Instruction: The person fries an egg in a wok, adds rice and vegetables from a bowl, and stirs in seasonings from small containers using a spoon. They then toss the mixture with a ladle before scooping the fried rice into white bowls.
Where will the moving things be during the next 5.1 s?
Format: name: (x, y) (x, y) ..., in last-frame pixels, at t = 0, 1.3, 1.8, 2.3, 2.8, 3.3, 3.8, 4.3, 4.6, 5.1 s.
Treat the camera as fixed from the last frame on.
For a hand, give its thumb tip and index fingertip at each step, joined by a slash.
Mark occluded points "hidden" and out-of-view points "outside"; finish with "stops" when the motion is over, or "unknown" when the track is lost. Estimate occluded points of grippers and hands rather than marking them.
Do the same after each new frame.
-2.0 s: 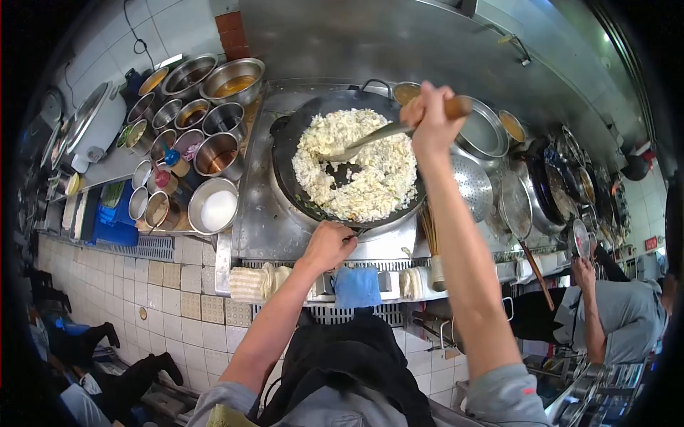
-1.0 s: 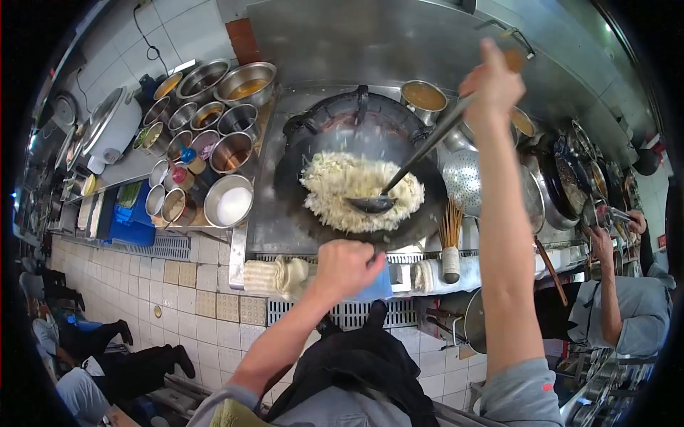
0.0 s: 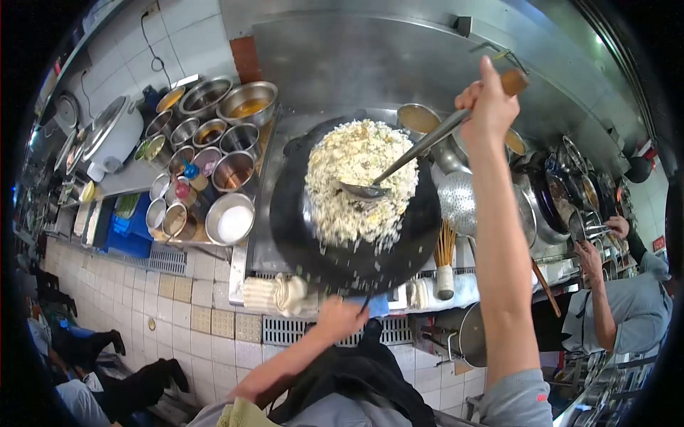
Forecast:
black two-handled wok: (355, 207) (355, 176) (357, 174) stops
steel ladle with wooden handle: (423, 145) (373, 145) (409, 150) (403, 176) (397, 140) (384, 149) (431, 154) (391, 163) (425, 147) (407, 136)
left hand: (372, 302)/(359, 305) (358, 247)/(352, 247) (357, 246)/(351, 244) (357, 246)/(351, 245) (358, 249)/(352, 247) (359, 246)/(353, 245) (339, 290)/(336, 279) (284, 365)/(282, 368) (288, 376)/(288, 378) (296, 385)/(296, 387)
right hand: (481, 57)/(483, 76) (404, 106)/(412, 121) (438, 89)/(447, 106) (436, 127)/(446, 146) (425, 100)/(429, 120) (395, 102)/(404, 118) (444, 98)/(456, 111) (422, 118)/(429, 132) (449, 99)/(454, 116) (447, 99)/(451, 116)

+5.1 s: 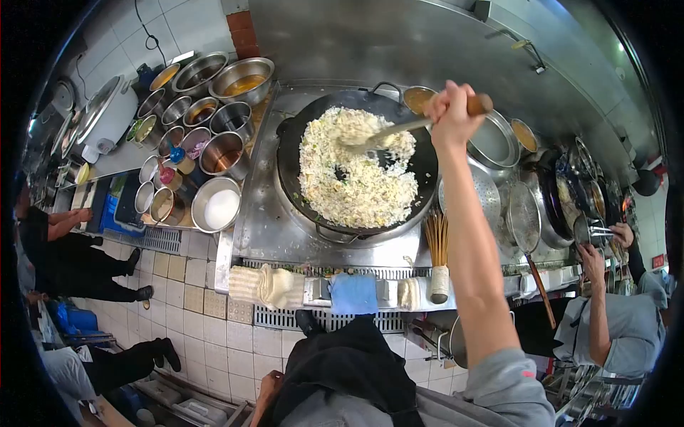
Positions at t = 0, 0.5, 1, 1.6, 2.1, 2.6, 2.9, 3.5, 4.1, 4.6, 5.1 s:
black two-handled wok: (358, 161) (358, 161) (358, 161) (358, 161) (358, 161) (358, 161) (358, 161) (358, 161) (358, 161) (359, 167) (355, 191)
steel ladle with wooden handle: (407, 126) (426, 148) (364, 145) (363, 131) (412, 101) (393, 123) (396, 119) (426, 155) (420, 137) (459, 169) (419, 152)
left hand: (281, 375)/(281, 377) (279, 373)/(280, 373) (283, 371)/(282, 370) (286, 369)/(284, 368) (292, 362)/(289, 361) (304, 350)/(302, 349) (309, 351)/(307, 350) (323, 341)/(324, 340) (335, 276)/(336, 268) (352, 247)/(340, 250) (364, 289)/(349, 297)
right hand: (460, 85)/(463, 106) (483, 95)/(481, 125) (355, 102)/(374, 121) (355, 66)/(366, 84) (434, 46)/(434, 64) (404, 39)/(410, 58) (432, 58)/(435, 77) (458, 101)/(469, 121) (461, 90)/(471, 114) (510, 112)/(510, 138) (498, 70)/(495, 92)

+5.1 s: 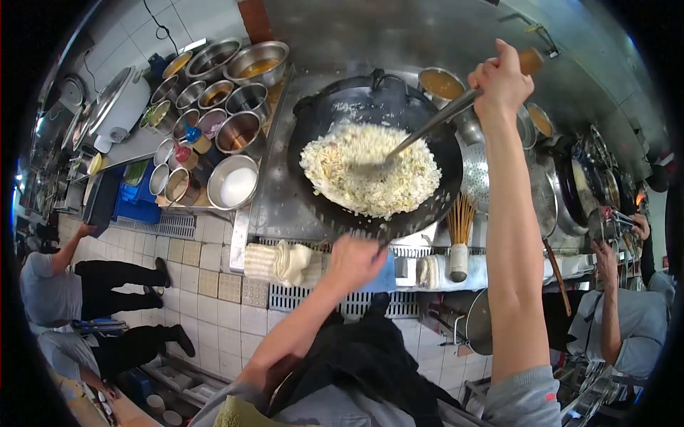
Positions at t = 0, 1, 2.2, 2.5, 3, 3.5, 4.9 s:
black two-handled wok: (375, 162) (369, 164) (372, 142) stops
steel ladle with wooden handle: (439, 117) (470, 73) (422, 109) (401, 111) (381, 119) (403, 81) (407, 89)
left hand: (383, 262)/(369, 270) (377, 259)/(363, 263) (294, 363)/(291, 362) (297, 347)/(296, 347) (298, 366)/(296, 364) (295, 360)/(293, 359) (296, 357)/(294, 355)
right hand: (511, 39)/(510, 60) outside/(545, 4) (454, 72)/(464, 96) (427, 74)/(437, 98) (401, 58)/(416, 78) (425, 17)/(431, 33) (433, 32)/(438, 46)

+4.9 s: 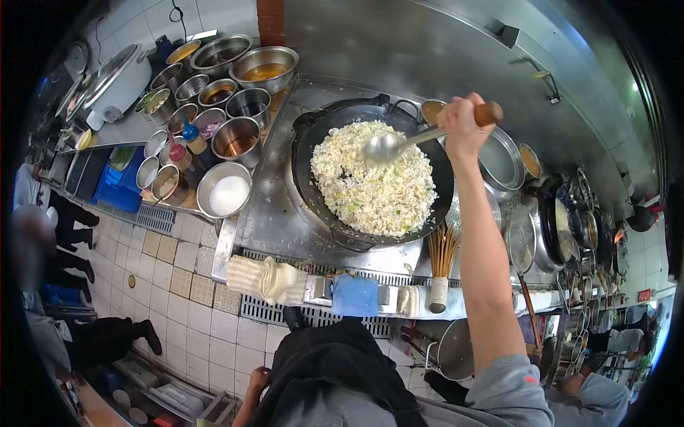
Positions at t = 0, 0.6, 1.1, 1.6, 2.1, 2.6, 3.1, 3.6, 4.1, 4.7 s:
black two-handled wok: (373, 171) (373, 171) (373, 171) (378, 174) (368, 206) (375, 188) (366, 205) (367, 172) stops
steel ladle with wooden handle: (426, 136) (472, 182) (417, 170) (444, 161) (461, 194) (454, 168) (469, 157) (420, 175) (465, 186) (435, 177)
left hand: (270, 370)/(269, 368) (269, 363)/(267, 362) (283, 332)/(283, 325) (367, 252)/(359, 247) (380, 283)/(362, 290) (378, 289)/(361, 292) (371, 301)/(354, 303) (369, 248)/(362, 244) (344, 339)/(342, 338) (391, 332)/(390, 320)
right hand: (463, 85)/(465, 100) (520, 108)/(516, 124) (465, 122)/(465, 145) (504, 130)/(501, 147) (538, 130)/(535, 149) (530, 101)/(523, 119) (545, 86)/(541, 109) (483, 125)/(479, 138) (511, 151)/(512, 177) (480, 157)/(480, 176)

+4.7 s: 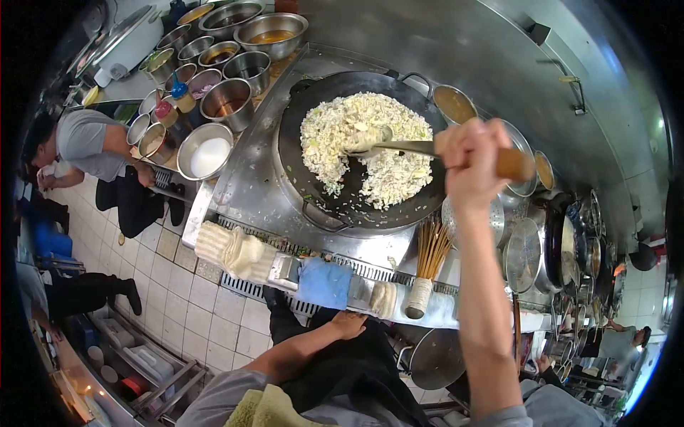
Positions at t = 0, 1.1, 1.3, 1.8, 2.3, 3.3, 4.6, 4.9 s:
black two-handled wok: (364, 151) (364, 151) (364, 151) (364, 151) (364, 151) (364, 151) (354, 161) (339, 182)
steel ladle with wooden handle: (420, 147) (412, 124) (400, 132) (429, 156) (377, 119) (476, 127) (424, 148) (459, 152)
bunched cream cloth: (249, 255) (249, 255) (249, 255) (249, 255) (245, 254) (299, 226) (309, 240) (294, 255)
left hand: (363, 328)/(365, 315) (364, 329)/(366, 309) (361, 328)/(365, 310) (306, 332)/(303, 318) (243, 272)/(235, 245) (288, 202)/(305, 217) (310, 250)/(313, 247) (295, 254)/(304, 254)
right hand: (485, 129)/(484, 156) (481, 77)/(484, 109) (472, 63)/(486, 97) (499, 97)/(505, 124) (446, 50)/(451, 92) (547, 67)/(549, 95) (530, 59)/(527, 85) (559, 49)/(556, 71)

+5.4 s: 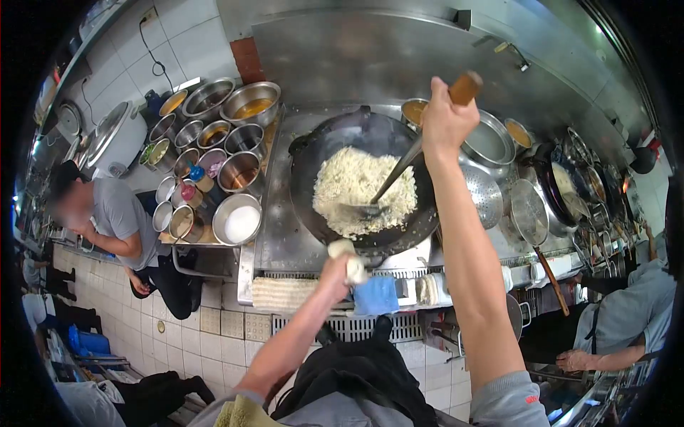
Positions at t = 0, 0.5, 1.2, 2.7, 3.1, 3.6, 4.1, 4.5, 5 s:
black two-handled wok: (366, 184) (362, 172) (361, 173) (361, 173) (361, 173) (361, 173) (361, 173) (372, 166) (368, 191)
steel ladle with wooden handle: (405, 160) (415, 146) (393, 178) (385, 129) (383, 132) (395, 141) (421, 160) (446, 157) (440, 177)
bunched cream cloth: (349, 262) (340, 235) (287, 294) (286, 294) (285, 294) (286, 294) (309, 281) (334, 244) (340, 280)
left hand: (352, 262)/(355, 259) (342, 229)/(343, 230) (292, 288)/(286, 283) (290, 287)/(286, 283) (290, 288)/(286, 282) (291, 290)/(288, 285) (310, 269)/(311, 265) (330, 225)/(343, 234) (342, 265)/(347, 260)
right hand: (444, 72)/(448, 88) (460, 87)/(452, 106) (421, 145)/(424, 162) (394, 90)/(405, 108) (406, 89)/(414, 105) (429, 93)/(433, 108) (433, 116)/(443, 138) (466, 114)/(472, 131) (505, 136)/(504, 153)

